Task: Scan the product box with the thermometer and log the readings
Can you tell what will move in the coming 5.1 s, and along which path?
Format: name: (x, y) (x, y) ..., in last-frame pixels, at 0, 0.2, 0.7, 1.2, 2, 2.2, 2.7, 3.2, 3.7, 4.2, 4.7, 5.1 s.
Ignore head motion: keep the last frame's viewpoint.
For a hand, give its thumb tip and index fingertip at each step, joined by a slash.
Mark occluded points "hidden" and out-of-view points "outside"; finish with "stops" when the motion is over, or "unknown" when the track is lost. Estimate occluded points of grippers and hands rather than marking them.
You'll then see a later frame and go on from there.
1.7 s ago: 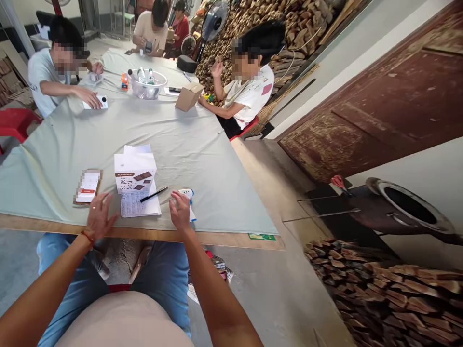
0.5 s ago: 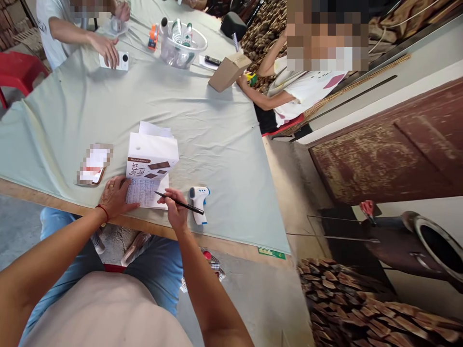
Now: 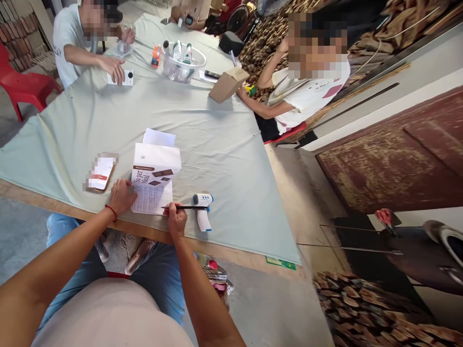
black pen: (185, 207) (184, 204) (176, 189) (173, 191) stops
white and blue infrared thermometer: (203, 209) (203, 209) (203, 209) (203, 209) (203, 202) (202, 201) (204, 200) (205, 200) (204, 200) (201, 202) stops
right hand: (169, 201)/(168, 205) (171, 199)/(168, 205) (167, 194)/(168, 195) (180, 197)/(181, 195) (194, 209)/(201, 204) (194, 209)/(201, 204) (194, 209)/(202, 204) (194, 209)/(202, 204) (194, 209)/(202, 204) (195, 210)/(202, 205) (195, 214)/(204, 208) (195, 213)/(204, 208)

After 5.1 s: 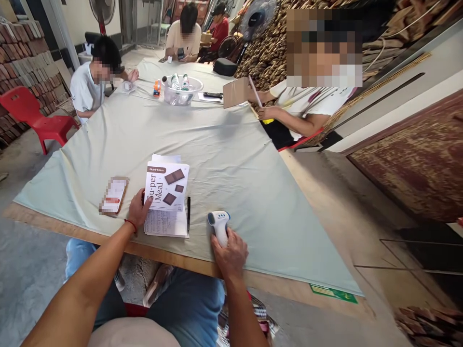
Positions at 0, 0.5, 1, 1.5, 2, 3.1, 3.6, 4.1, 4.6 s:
white and blue infrared thermometer: (219, 226) (218, 224) (216, 221) (216, 221) (217, 221) (170, 208) (173, 210) stops
right hand: (215, 234)/(225, 228) (214, 233)/(223, 226) (213, 230)/(221, 223) (213, 230)/(222, 223) (212, 229)/(223, 224) (167, 214)/(166, 215) (163, 213)/(164, 216) stops

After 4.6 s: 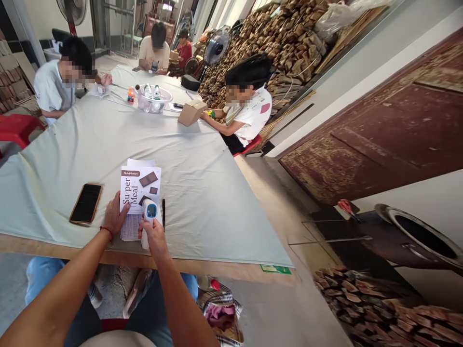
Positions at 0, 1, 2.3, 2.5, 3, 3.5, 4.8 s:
black pen: (163, 213) (163, 213) (163, 213) (163, 213) (185, 228) (169, 239) (169, 238)
white and blue infrared thermometer: (149, 214) (192, 225) (197, 218) (197, 225) stops
left hand: (128, 203)/(125, 194) (129, 202)/(126, 194) (129, 202)/(126, 193) (129, 203)/(126, 193) (141, 219)/(125, 190) (139, 220)/(125, 190) (141, 224)/(125, 190)
right hand: (140, 220)/(142, 223) (183, 228)/(185, 234) (194, 225)/(201, 219) (175, 220)/(178, 218) (171, 221)/(171, 226) (157, 233)/(154, 232) (155, 236)/(153, 237)

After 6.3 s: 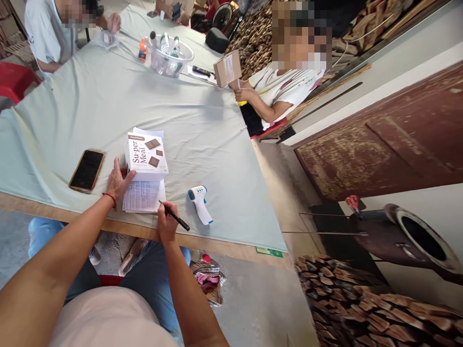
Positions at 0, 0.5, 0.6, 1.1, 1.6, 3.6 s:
black pen: (174, 216) (171, 207) (171, 204) (167, 189) (167, 189) (165, 210)
white and blue infrared thermometer: (199, 202) (199, 202) (199, 202) (191, 193) (155, 181) (200, 205)
left hand: (136, 172)/(118, 157) (130, 180)/(121, 161) (130, 181)/(124, 162) stops
right hand: (161, 206)/(159, 206) (173, 199)/(170, 188) (176, 199)/(172, 187) (185, 199)/(186, 199) (151, 184)/(150, 194) (175, 206)/(169, 205)

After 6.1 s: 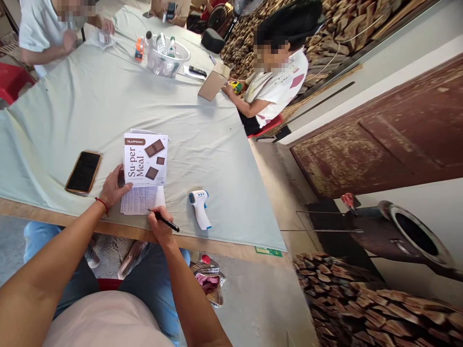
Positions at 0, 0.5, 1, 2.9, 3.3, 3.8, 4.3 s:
black pen: (164, 220) (166, 220) (163, 207) (164, 204) (164, 204) (164, 204) (158, 212)
white and blue infrared thermometer: (199, 206) (199, 206) (199, 206) (185, 188) (207, 195) (198, 200) (199, 211)
right hand: (153, 213)/(151, 215) (154, 212)/(153, 214) (175, 207)/(169, 194) (177, 193)/(175, 194) (197, 199)/(196, 198) (187, 204)/(189, 197) (174, 208)/(167, 207)

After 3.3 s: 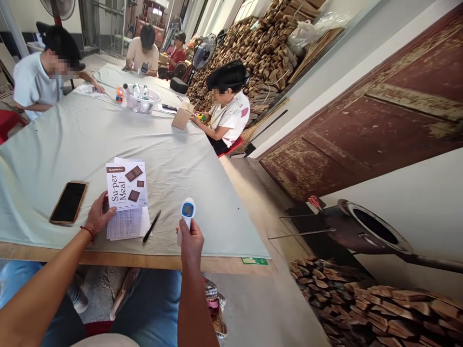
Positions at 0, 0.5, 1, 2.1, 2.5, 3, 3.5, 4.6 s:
black pen: (152, 226) (152, 226) (146, 236) (151, 240) (152, 241) (152, 241) (152, 241) (149, 226)
white and blue infrared thermometer: (187, 214) (182, 220) (184, 231) stops
right hand: (180, 219)/(180, 218) (174, 225)/(175, 218) (162, 230)/(156, 230) (138, 240)/(137, 240) (139, 240)/(137, 240) (139, 239)/(138, 240) (140, 239)/(139, 241) (164, 226)/(161, 212)

